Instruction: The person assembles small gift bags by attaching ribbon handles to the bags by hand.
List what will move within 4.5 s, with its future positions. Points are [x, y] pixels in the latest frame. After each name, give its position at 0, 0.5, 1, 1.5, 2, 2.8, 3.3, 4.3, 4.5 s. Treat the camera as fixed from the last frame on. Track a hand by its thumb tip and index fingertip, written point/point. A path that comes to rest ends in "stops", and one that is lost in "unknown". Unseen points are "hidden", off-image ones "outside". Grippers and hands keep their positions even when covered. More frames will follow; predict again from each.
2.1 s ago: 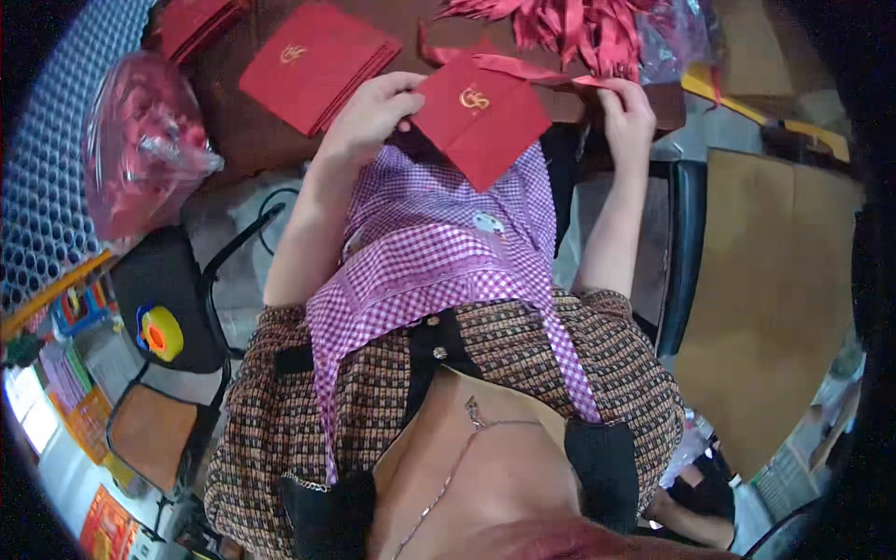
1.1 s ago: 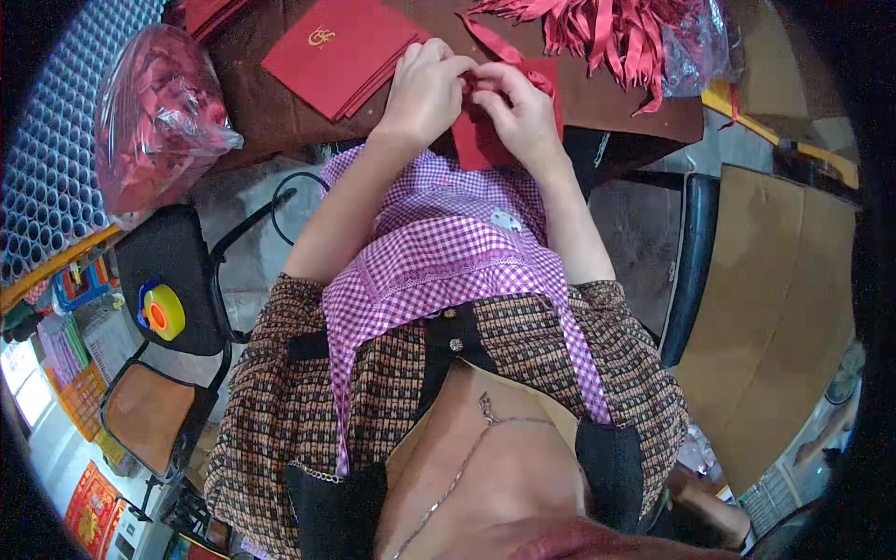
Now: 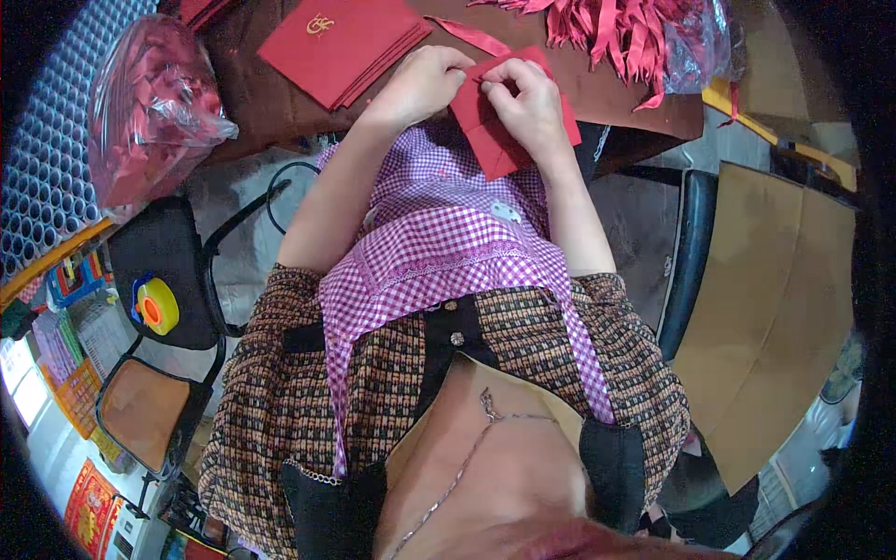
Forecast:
red paper gift bag with gold logo: [507, 118] [500, 119] [553, 82] [513, 120] [510, 140] [524, 158] [505, 139] [501, 93] [491, 93]
red satin ribbon handle: [473, 38] [480, 35] [494, 30] [498, 33] [502, 110] [486, 90] [506, 42] [451, 23] [435, 22]
left hand: [458, 75]/[463, 65] [469, 69]/[476, 62] [479, 65]/[483, 55] [487, 70]/[494, 56] [479, 104]/[481, 98] [431, 32]/[442, 42] [487, 86]/[504, 69] [446, 56]/[449, 56] [443, 49]/[447, 51]
right hand: [489, 84]/[494, 75] [492, 79]/[493, 73] [493, 71]/[499, 67] [517, 72]/[508, 58] [509, 100]/[507, 97] [532, 127]/[532, 118] [545, 93]/[537, 81] [553, 48]/[542, 33] [608, 63]/[588, 46]

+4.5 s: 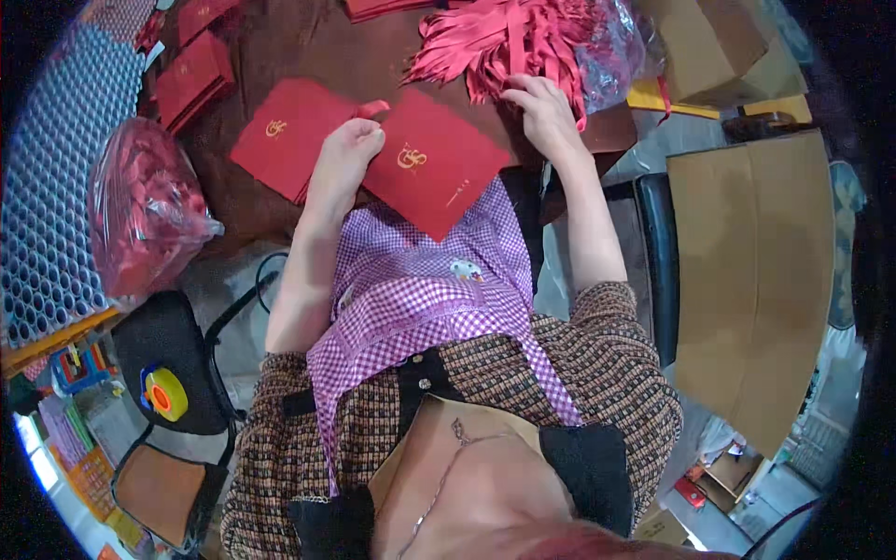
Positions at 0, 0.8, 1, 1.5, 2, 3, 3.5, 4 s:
red paper gift bag with gold logo: [431, 162] [435, 167] [434, 168] [430, 177] [428, 178] [434, 178] [439, 187] [446, 200]
red satin ribbon handle: [372, 109] [389, 110] [390, 107] [394, 109] [394, 110] [402, 115] [411, 125] [410, 127]
red satin ribbon handle: hidden [520, 69] [451, 113] [430, 128] [430, 128] [439, 134] [449, 151] [452, 163]
left hand: [383, 132]/[387, 133] [410, 142]/[407, 133] [409, 139]/[404, 129] [409, 141]/[404, 121] [410, 141]/[404, 120] [414, 147]/[420, 125] [428, 158]/[436, 159] [430, 160]/[425, 160]
right hand: [531, 104]/[509, 95] [524, 79]/[522, 70] [457, 120]/[457, 114] [436, 134]/[439, 128] [437, 131]/[440, 127] [453, 118]/[441, 106] [449, 140]/[447, 132] [452, 157]/[446, 148]

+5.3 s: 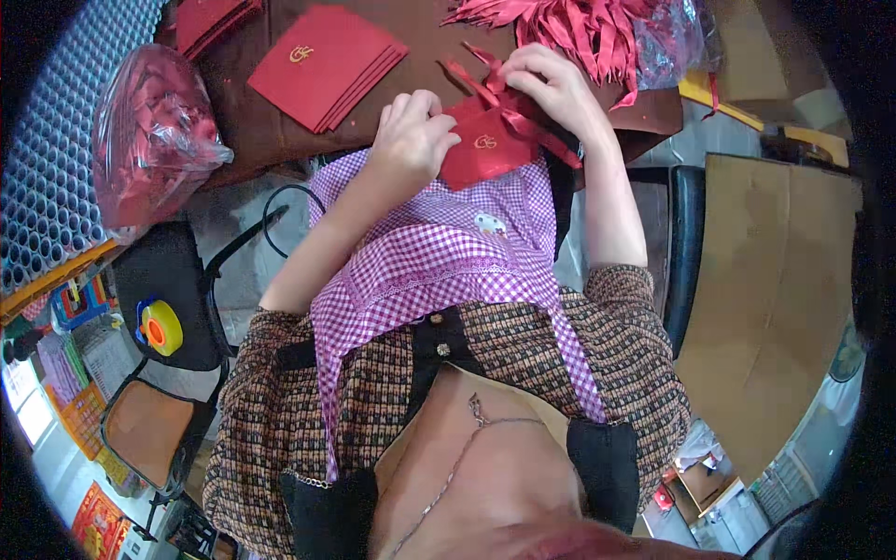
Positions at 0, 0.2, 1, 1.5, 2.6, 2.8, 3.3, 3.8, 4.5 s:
red paper gift bag with gold logo: [487, 140] [487, 141] [495, 139] [487, 138] [503, 107] [496, 101] [489, 92] [491, 96] [481, 90]
red satin ribbon handle: [529, 127] [521, 137] [514, 152] [491, 95] [543, 87] [531, 71] [549, 72] [563, 64] [493, 47]
left hand: [453, 142]/[448, 128] [463, 128]/[459, 118] [459, 144]/[488, 123] [454, 121]/[465, 109] [445, 83]/[444, 75] [439, 76]/[441, 75] [429, 66]/[426, 67] [437, 69]/[431, 66] [446, 67]/[434, 59]
right hand: [513, 80]/[508, 70] [485, 88]/[487, 81] [460, 100]/[462, 96] [501, 55]/[496, 46] [538, 52]/[534, 32] [552, 107]/[564, 66] [608, 113]/[598, 97] [633, 100]/[621, 77] [482, 71]/[482, 66]

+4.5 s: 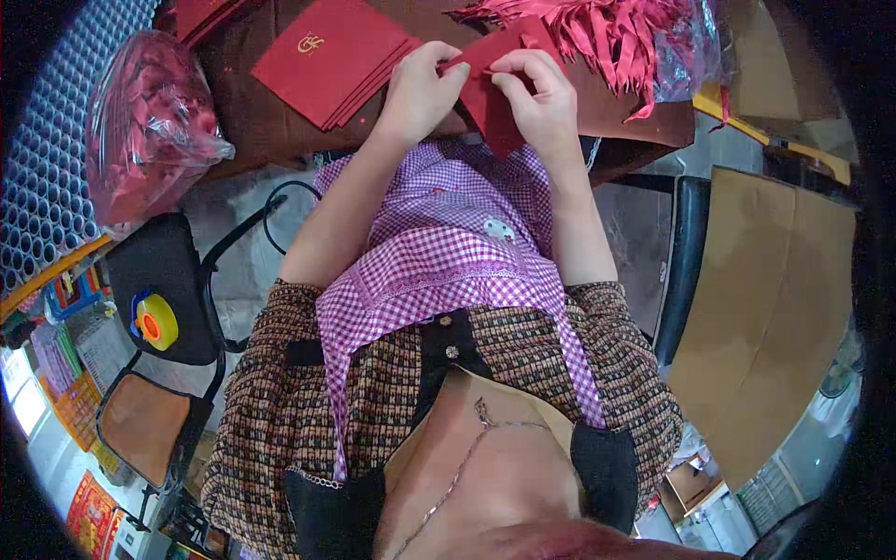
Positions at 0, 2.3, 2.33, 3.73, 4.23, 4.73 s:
red paper gift bag with gold logo: [497, 91] [508, 149] [508, 150] [524, 146] [513, 98] outside
red satin ribbon handle: [515, 49] [512, 162] [512, 162] [537, 50] [502, 46] outside
left hand: [463, 65]/[450, 55] [489, 132]/[487, 113] [490, 131]/[488, 112] [485, 103]/[490, 87] [453, 49]/[457, 34] [329, 35]/[328, 21]
right hand: [502, 73]/[503, 68] [510, 117]/[499, 106] [509, 116]/[498, 105] [595, 10]/[583, 7] [574, 134]/[543, 97] unknown

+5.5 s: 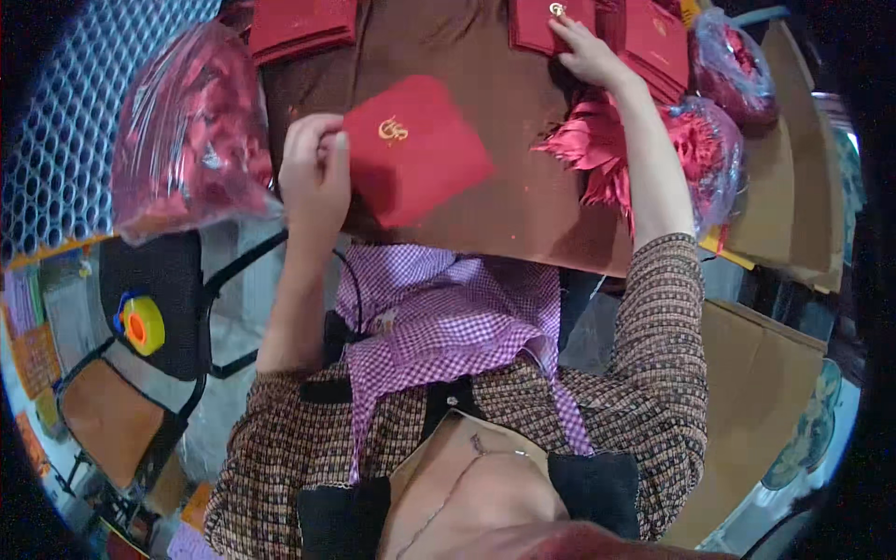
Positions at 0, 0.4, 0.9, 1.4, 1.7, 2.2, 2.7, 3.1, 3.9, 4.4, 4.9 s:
red paper gift bag with gold logo: [410, 146] [410, 146] [410, 146] [429, 172] [480, 210] [511, 228] [497, 230] [503, 221] [506, 233] [513, 247] [512, 309]
red satin ribbon handle: hidden hidden hidden [534, 138] [558, 154] [535, 198] [517, 185] [520, 177] [536, 206] [543, 221] [545, 285]
left hand: [332, 138]/[329, 122] [364, 131]/[341, 102] [361, 128]/[343, 94] [393, 146]/[384, 132] [454, 178]/[456, 148] [491, 197]/[497, 168] [478, 182]/[477, 166] [490, 183]/[484, 153] [501, 198]/[499, 175] [506, 210]/[515, 186] [501, 260]/[528, 225]
right hand: [559, 49]/[544, 18] [576, 66]/[570, 42] [551, 131]/[544, 118] [546, 140]/[547, 130] [572, 163]/[572, 152] [542, 206]/[546, 201] [519, 190]/[523, 183] [527, 187]/[531, 183] [540, 217]/[547, 215] [550, 233]/[554, 232] [558, 293]/[563, 302]

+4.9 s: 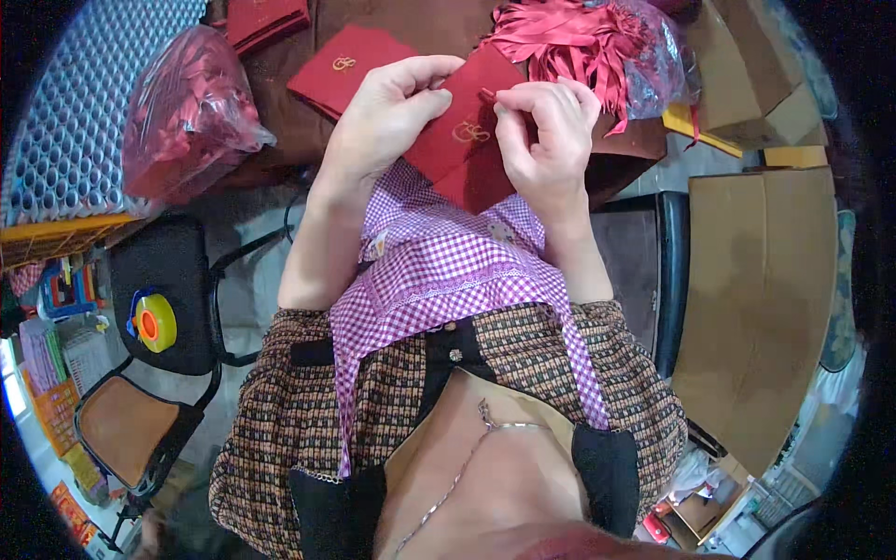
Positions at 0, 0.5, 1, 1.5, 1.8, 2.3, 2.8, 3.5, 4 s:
red paper gift bag with gold logo: [472, 133] [461, 120] [478, 90] [485, 94] [484, 101] [484, 105] stops
red satin ribbon handle: [489, 95] [484, 74] [499, 44] [503, 53] [500, 56] [493, 67] [498, 64] [496, 57] [499, 66]
left hand: [447, 94]/[463, 66] [440, 82]/[453, 52] [465, 53]/[471, 40] [485, 60]/[490, 48] [482, 63]/[487, 48] [479, 64]/[484, 49] [478, 73]/[479, 59] [479, 71]/[479, 56] [487, 70]/[488, 55]
right hand: [507, 106]/[509, 102] [501, 85]/[505, 79] [511, 54]/[513, 49] [513, 60]/[515, 57] [509, 63]/[512, 58] [503, 69]/[504, 68] [506, 68]/[505, 63] [505, 60]/[511, 59] [507, 69]/[516, 70]

